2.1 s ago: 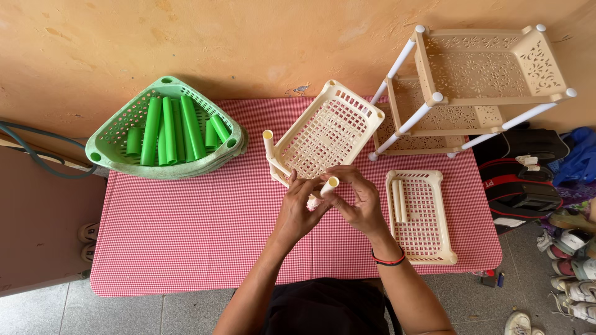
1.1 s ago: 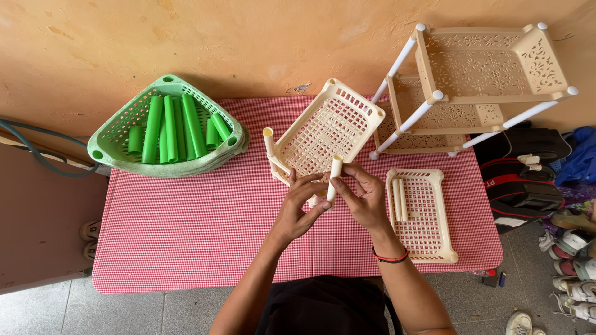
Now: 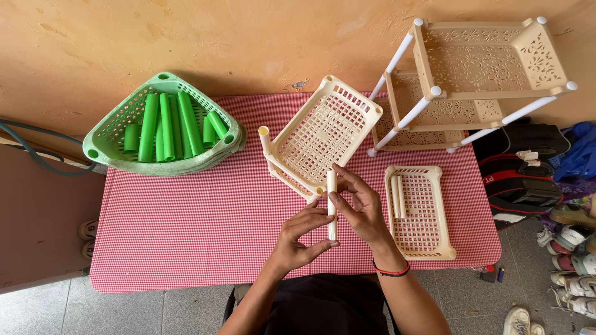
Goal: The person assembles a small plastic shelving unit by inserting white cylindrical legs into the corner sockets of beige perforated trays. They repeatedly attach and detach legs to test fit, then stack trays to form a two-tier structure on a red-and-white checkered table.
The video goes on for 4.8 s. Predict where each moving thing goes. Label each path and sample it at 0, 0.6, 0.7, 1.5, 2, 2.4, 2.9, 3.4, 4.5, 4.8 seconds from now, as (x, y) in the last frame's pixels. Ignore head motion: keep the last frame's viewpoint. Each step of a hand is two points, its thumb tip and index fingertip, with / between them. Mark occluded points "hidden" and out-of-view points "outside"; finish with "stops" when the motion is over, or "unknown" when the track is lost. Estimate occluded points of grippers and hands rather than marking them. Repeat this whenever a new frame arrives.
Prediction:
cream plastic tube leg: (332, 206) (332, 210) (330, 217) (339, 214) (335, 213) (330, 211) (346, 222) (340, 221) (324, 204) (323, 203)
left hand: (336, 246)/(334, 222) (322, 219)/(322, 214) (321, 217)/(320, 214) (319, 216)/(310, 209) (310, 220)/(292, 200) (321, 223)/(317, 208) (349, 234)/(348, 220) (340, 226)/(337, 215) (313, 217)/(307, 202) (311, 216)/(305, 203)
right hand: (332, 198)/(333, 168) (330, 219)/(330, 203) (329, 231)/(328, 214) (344, 224)/(347, 212) (351, 225)/(355, 213) (346, 218)/(350, 204) (329, 225)/(334, 201) (342, 221)/(342, 195) (353, 211)/(352, 200) (355, 209)/(353, 196)

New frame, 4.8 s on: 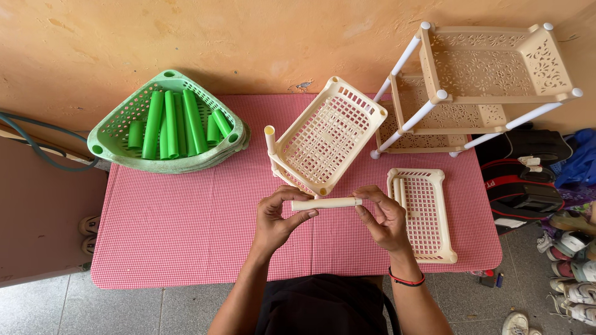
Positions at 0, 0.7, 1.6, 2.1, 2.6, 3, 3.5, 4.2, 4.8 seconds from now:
cream plastic tube leg: (327, 203) (335, 207) (345, 206) (348, 197) (349, 200) (378, 206) (416, 197) stops
left hand: (314, 215)/(308, 202) (339, 226)/(336, 208) (350, 235)/(355, 228) (337, 232)/(347, 228) (348, 225)/(349, 216) (371, 236)/(376, 209) (413, 226)/(417, 200) (416, 218)/(413, 191) (370, 222)/(374, 201)
right hand: (358, 209)/(356, 196) (353, 196)/(343, 185) (354, 200)/(347, 184) (349, 205)/(349, 192) (350, 211)/(350, 200) (378, 207)/(379, 199) (414, 198)/(419, 192) (414, 191)/(417, 187) (412, 190)/(419, 184)

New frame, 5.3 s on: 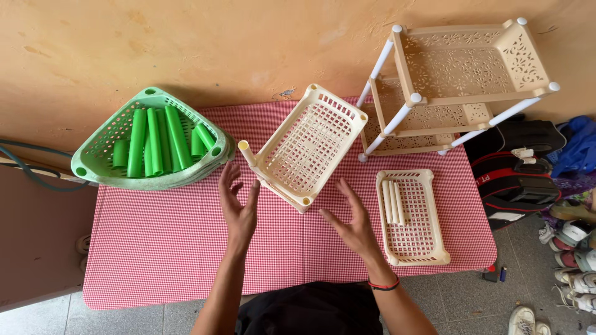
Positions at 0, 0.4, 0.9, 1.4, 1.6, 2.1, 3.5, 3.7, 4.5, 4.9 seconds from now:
cream plastic tube leg: (248, 154) (249, 161) (275, 196) (279, 201) (283, 203) (310, 212) (322, 209) stops
two-tier cream perforated tray rack: (308, 146) (306, 146) (303, 153) (302, 154) (303, 155) (298, 156) stops
left hand: (256, 184)/(231, 163) (265, 179)/(259, 165) (281, 213)/(280, 201) (283, 218)/(280, 202) (286, 221)/(284, 206) (308, 229)/(307, 213) (317, 221)/(318, 210) (318, 219)/(316, 211) (321, 220)/(320, 210) (324, 220)/(316, 210)
right hand: (324, 214)/(342, 178) (305, 212)/(324, 174) (323, 201)/(338, 169) (331, 206)/(353, 178) (335, 205)/(346, 182) (352, 182)/(355, 162) (312, 218)/(321, 206) (315, 216)/(320, 207) (315, 217)/(322, 204) (315, 217)/(314, 206)

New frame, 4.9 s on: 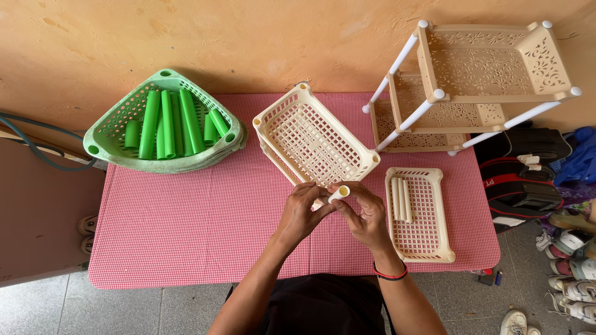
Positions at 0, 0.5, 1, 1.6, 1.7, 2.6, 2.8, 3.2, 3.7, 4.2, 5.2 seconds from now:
left hand: (339, 206)/(331, 196) (336, 206)/(337, 194) (340, 205)/(331, 196) (338, 208)/(334, 196) (339, 209)/(334, 199) (327, 207)/(324, 195) (319, 210)/(317, 196) (308, 202)/(305, 182) (309, 207)/(305, 192) (332, 214)/(330, 202) (338, 203)/(341, 191)
right hand: (333, 201)/(332, 190) (330, 203)/(337, 192) (333, 202)/(332, 192) (330, 206)/(335, 191) (332, 206)/(334, 193) (361, 199)/(369, 181) (363, 205)/(363, 187) (358, 203)/(363, 188) (352, 204)/(355, 188) (346, 200)/(349, 182) (338, 216)/(348, 191)

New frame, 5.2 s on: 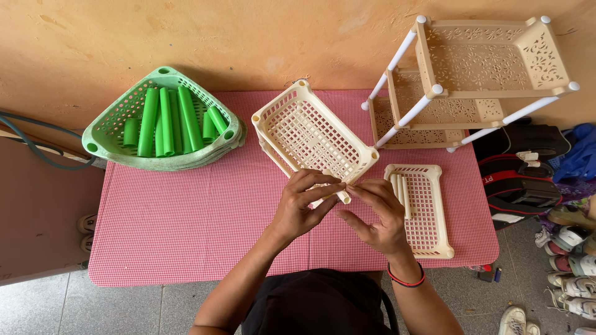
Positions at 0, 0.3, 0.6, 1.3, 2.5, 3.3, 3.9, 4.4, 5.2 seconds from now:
cream plastic tube leg: (341, 194) (341, 188) (331, 186) (333, 196) (331, 195) (322, 194) (328, 189) (337, 202) (348, 192)
left hand: (338, 200)/(342, 188) (335, 196)/(336, 180) (323, 195)/(322, 182) (337, 211)/(334, 195) (320, 204)/(317, 189) (319, 188)/(320, 177) (327, 194)/(330, 179) (332, 205)/(327, 200) (343, 202)/(351, 186)
right hand: (339, 213)/(349, 188) (354, 199)/(356, 185) (361, 194)/(359, 183) (348, 195)/(349, 179) (352, 209)/(354, 197) (324, 232)/(331, 218) (325, 228)/(327, 221) (338, 217)/(348, 207) (352, 216)/(364, 211)

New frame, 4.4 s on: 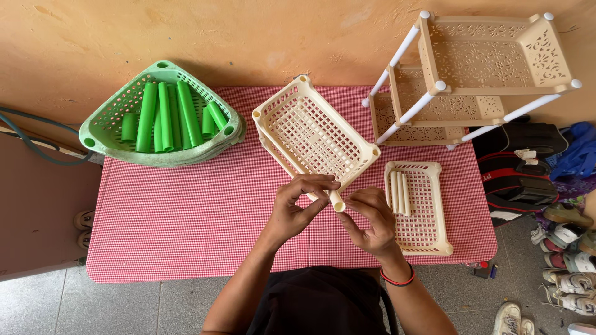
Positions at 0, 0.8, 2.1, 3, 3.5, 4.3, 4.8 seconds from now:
cream plastic tube leg: (335, 198) (346, 188) (419, 185) (413, 192) stops
two-tier cream perforated tray rack: (314, 137) (314, 137) (314, 137) (314, 137) (316, 138) (310, 146) (315, 153)
left hand: (330, 201)/(325, 196) (341, 199)/(349, 182) (391, 216)/(406, 195) (313, 211)/(316, 206) (300, 177)/(274, 155) (317, 194)/(274, 163) (282, 206)/(269, 198)
right hand: (336, 214)/(346, 203) (350, 212)/(362, 207) (417, 194)/(423, 193) (379, 199)/(386, 189) (330, 206)/(364, 169) (336, 200)/(365, 169) (357, 192)/(376, 159)

